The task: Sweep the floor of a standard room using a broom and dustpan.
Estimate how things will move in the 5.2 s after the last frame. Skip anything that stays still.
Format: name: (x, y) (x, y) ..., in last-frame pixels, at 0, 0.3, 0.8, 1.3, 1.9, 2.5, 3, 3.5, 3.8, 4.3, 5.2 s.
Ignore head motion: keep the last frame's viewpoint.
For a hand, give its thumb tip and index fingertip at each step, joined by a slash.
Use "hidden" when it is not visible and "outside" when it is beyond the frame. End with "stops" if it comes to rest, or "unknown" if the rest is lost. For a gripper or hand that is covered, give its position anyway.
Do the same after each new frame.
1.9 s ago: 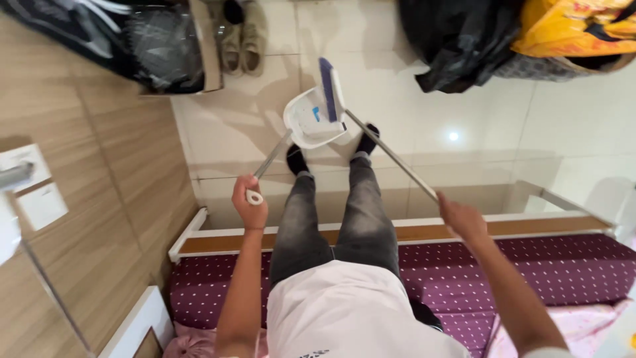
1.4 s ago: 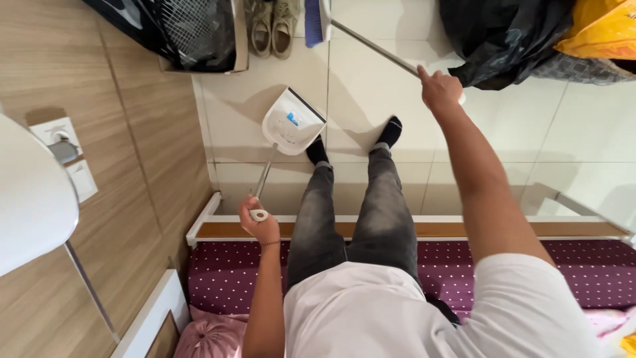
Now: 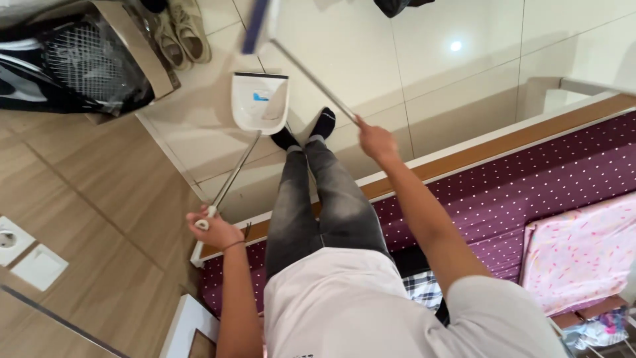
white long-handled dustpan: (259, 105) (250, 114) (255, 111) (208, 122) (207, 142) (271, 151) (284, 142) (300, 149) (301, 147) (293, 93) (362, 110)
broom with blue bristles and metal handle: (303, 71) (326, 74) (418, 96) (281, 153) (391, 150) (415, 168) (414, 183) (410, 201) (381, 200) (322, 213) (271, 198)
left hand: (197, 211)/(195, 208) (183, 226)/(186, 220) (168, 219)/(169, 214) (89, 240)/(87, 232) (104, 231)/(95, 236) (147, 221)/(137, 216) (150, 220)/(154, 216) (177, 196)/(174, 197) (157, 201)/(153, 193) (180, 70)/(179, 71) outside
right hand: (362, 130)/(358, 112) (387, 123)/(377, 107) (461, 159)/(460, 144) (334, 195)/(325, 180) (411, 183)/(410, 173) (416, 218)/(413, 209) (412, 229)/(411, 219) (398, 241)/(404, 230) (371, 249)/(382, 238) (280, 263)/(281, 263) (233, 193)/(231, 192)

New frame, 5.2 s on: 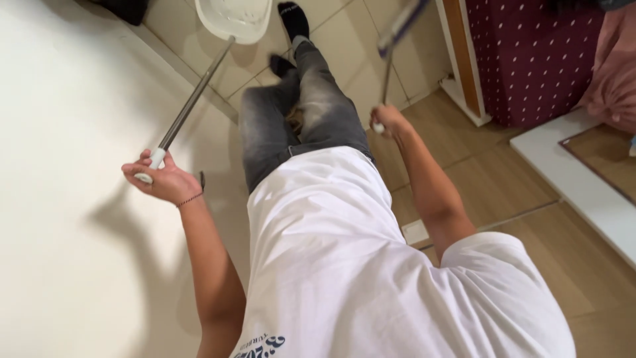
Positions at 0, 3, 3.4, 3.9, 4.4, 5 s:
white long-handled dustpan: (234, 19) outside outside outside outside outside
broom with blue bristles and metal handle: (388, 68) hidden outside outside outside outside
left hand: (128, 166)/(132, 157) (261, 4)/(266, 15) outside/(264, 11) outside/(274, 17) (270, 43)/(280, 58) (241, 42)/(251, 56)

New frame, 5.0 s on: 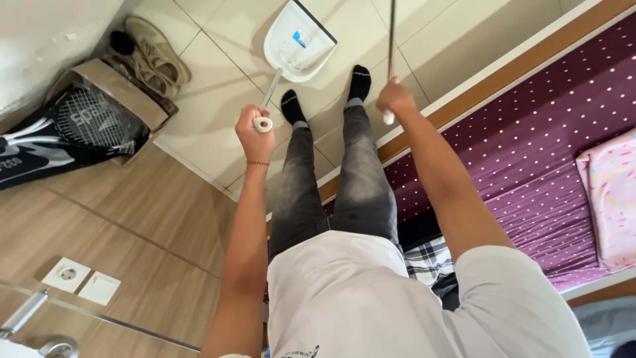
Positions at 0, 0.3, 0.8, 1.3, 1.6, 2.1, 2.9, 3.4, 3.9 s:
white long-handled dustpan: (297, 45) (303, 49) (314, 39) (370, 28) (370, 27) (346, 34) (307, 43) (303, 44) (303, 50)
broom with blue bristles and metal handle: (392, 40) (396, 57) (443, 79) (486, 88) (422, 94) (371, 93) (371, 101) (370, 110) (413, 97)
left hand: (264, 108)/(257, 121) (270, 113)/(261, 125) (290, 87)/(284, 87) (359, 29)/(357, 23) (354, 26)/(347, 24) (327, 41)/(322, 40) (293, 80)/(289, 82) (292, 73)/(290, 72) (271, 96)/(265, 104)
right hand: (385, 103)/(403, 79) (433, 122)/(438, 114) (480, 150)/(486, 145) (481, 142)/(494, 134) (423, 155)/(431, 146) (399, 172)/(402, 161) (380, 185)/(381, 181) (372, 182)/(370, 181) (400, 153)/(406, 151)

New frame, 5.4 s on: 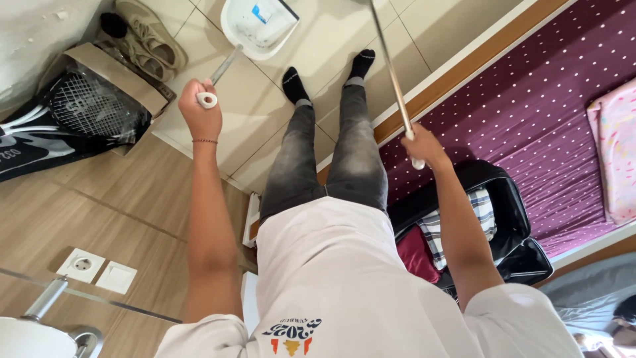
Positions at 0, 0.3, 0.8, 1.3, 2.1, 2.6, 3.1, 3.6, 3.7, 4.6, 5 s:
white long-handled dustpan: (257, 24) (245, 37) (235, 38) (231, 50) (249, 51) (296, 46) (285, 60) (228, 89) (220, 94) (187, 130) (184, 131)
broom with blue bristles and metal handle: (391, 65) (345, 57) (326, 76) (314, 71) (362, 82) (369, 86) (418, 97) (419, 95) (410, 93) (270, 133) (267, 150)
left hand: (209, 79)/(203, 98) (203, 79)/(194, 96) (205, 82)/(199, 98) (200, 82)/(194, 94) (236, 84)/(232, 79) (269, 69)/(267, 66) (243, 77)/(241, 81) (179, 140)/(176, 160) (177, 145)/(173, 164) (172, 146)/(168, 150) (161, 163)/(155, 173)
right hand: (403, 139)/(406, 136) (359, 117)/(366, 107) (376, 146)/(374, 140) (347, 127)/(352, 117) (380, 153)/(383, 162) (385, 149)/(383, 156) (414, 152)/(414, 157) (406, 140)/(405, 141) (389, 144)/(389, 143) (305, 188)/(308, 175) (312, 215)/(312, 209)

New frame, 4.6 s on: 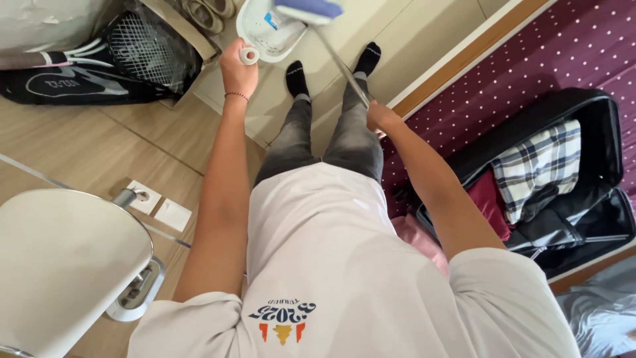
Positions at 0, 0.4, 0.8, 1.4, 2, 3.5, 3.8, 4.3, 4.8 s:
white long-handled dustpan: (270, 30) (266, 32) (259, 49) (270, 36) outside outside outside outside outside
broom with blue bristles and metal handle: (338, 62) (339, 74) (353, 54) (346, 81) (458, 67) hidden outside outside outside
left hand: (252, 51)/(249, 53) (239, 73)/(232, 83) (225, 98)/(222, 113) (233, 84)/(227, 97) outside outside outside outside outside
right hand: (374, 122)/(375, 111) (386, 147)/(384, 141) (368, 115)/(373, 106) (390, 153)/(389, 154) (429, 120)/(428, 120) unknown

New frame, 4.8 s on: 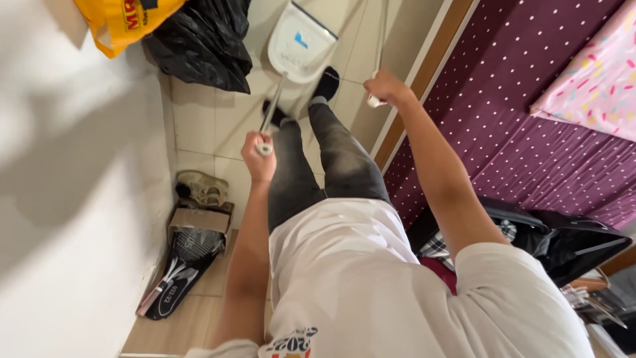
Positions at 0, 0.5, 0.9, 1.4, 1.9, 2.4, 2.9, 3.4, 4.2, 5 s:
white long-handled dustpan: (300, 45) outside outside outside outside outside outside outside outside outside
broom with blue bristles and metal handle: (383, 36) (404, 31) (451, 6) outside outside outside outside (403, 6) (399, 29) (389, 32)
left hand: (267, 135)/(261, 147) (268, 81)/(260, 97) (277, 82)/(270, 98) (292, 88)/(287, 101) (282, 82)/(277, 96) (288, 67)/(284, 83) (295, 65)/(289, 77) (317, 79)/(311, 87) (310, 82)/(298, 89) (310, 75)/(302, 89)
right hand: (369, 87)/(371, 94) (412, 107)/(412, 107) (445, 71)/(445, 74) (393, 12)/(396, 23) outside outside (435, 41)/(436, 28) (490, 63)/(487, 51) (474, 84)/(477, 73) (459, 102)/(456, 102)

